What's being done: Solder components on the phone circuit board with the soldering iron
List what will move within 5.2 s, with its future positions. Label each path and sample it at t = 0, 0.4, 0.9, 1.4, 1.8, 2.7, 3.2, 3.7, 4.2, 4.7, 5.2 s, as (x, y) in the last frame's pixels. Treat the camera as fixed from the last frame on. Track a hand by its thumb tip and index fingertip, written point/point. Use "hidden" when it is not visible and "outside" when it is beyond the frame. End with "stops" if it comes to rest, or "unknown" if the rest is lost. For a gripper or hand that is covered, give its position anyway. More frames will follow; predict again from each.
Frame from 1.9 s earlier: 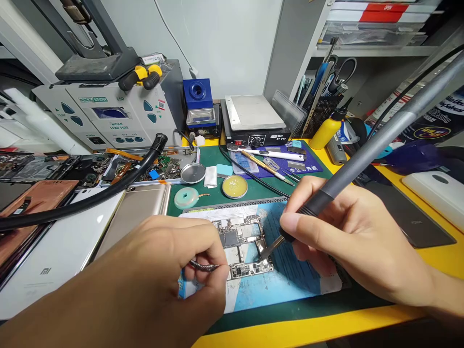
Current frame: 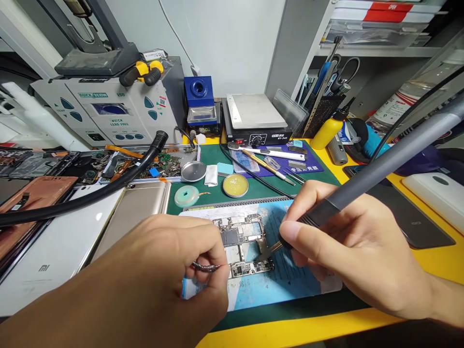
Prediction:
grey soldering iron: (366, 178) (365, 178) (365, 179) (368, 177) (368, 177) (367, 178) (368, 221) (370, 229) (372, 229) (368, 233) (368, 234)
left hand: (205, 256)/(204, 288) (209, 252)/(204, 291) (208, 252)/(205, 290) (208, 253)/(205, 292) (207, 254)/(204, 292) (207, 257)/(206, 291) (205, 259)/(203, 289) (215, 257)/(211, 265) (203, 255)/(202, 286) (204, 260)/(198, 288) (202, 251)/(201, 283)
right hand: (241, 241)/(294, 237) (242, 240)/(294, 238) (240, 241)/(293, 239) (242, 239)/(293, 237) (241, 241)/(293, 238) (260, 244)/(294, 237) (279, 233)/(303, 254) (280, 237)/(304, 262) (277, 238)/(305, 262) (277, 239)/(305, 265) (279, 239)/(303, 266)

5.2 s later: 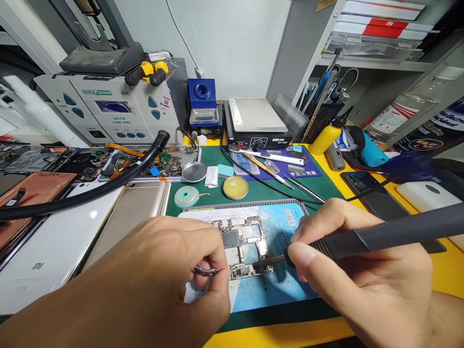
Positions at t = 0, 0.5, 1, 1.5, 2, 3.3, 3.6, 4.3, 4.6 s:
grey soldering iron: (366, 239) (366, 240) (367, 242) (368, 241) (368, 241) (381, 249) (377, 265) (378, 283) (379, 305)
left hand: (202, 252)/(200, 285) (201, 254)/(198, 291) (199, 254)/(198, 290) (199, 254)/(197, 288) (199, 255)/(200, 289) (208, 258)/(207, 285) (205, 258)/(202, 285) (195, 264)/(194, 287) (200, 255)/(199, 286)
right hand: (278, 241)/(302, 269) (278, 240)/(301, 265) (285, 242)/(305, 268) (284, 242)/(306, 271) (284, 242)/(306, 270) (292, 261)/(303, 269) (293, 262)/(298, 268) (297, 268)/(299, 281) (298, 279)/(300, 295)

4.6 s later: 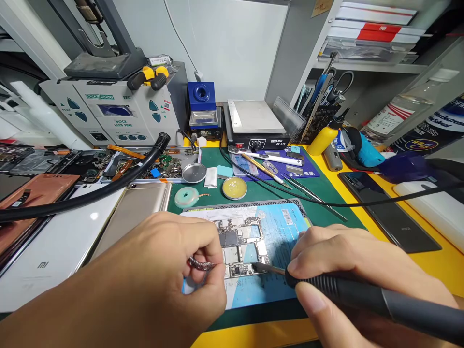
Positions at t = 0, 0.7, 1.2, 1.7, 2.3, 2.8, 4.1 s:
grey soldering iron: (370, 299) (378, 300) (371, 218) (366, 226) (366, 230) (370, 233) (326, 328)
left hand: (199, 254)/(198, 284) (196, 262)/(194, 286) (211, 250)/(207, 284) (206, 255)/(206, 286) (196, 269)/(195, 287) (204, 261)/(200, 289) (197, 265)/(197, 288)
right hand: (295, 276)/(295, 290) (293, 266)/(300, 287) (280, 238)/(305, 254) (280, 244)/(299, 253) (278, 247)/(294, 258) (283, 240)/(297, 246) (242, 284)/(264, 275)

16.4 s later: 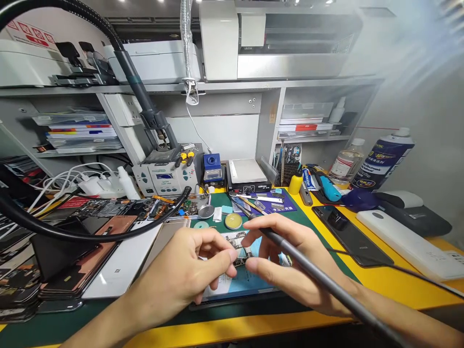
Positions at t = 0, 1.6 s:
grey soldering iron: (330, 286) (301, 190)
left hand: (247, 261)/(232, 270) (224, 226)/(214, 240)
right hand: (244, 272)/(243, 232) (246, 197)/(262, 219)

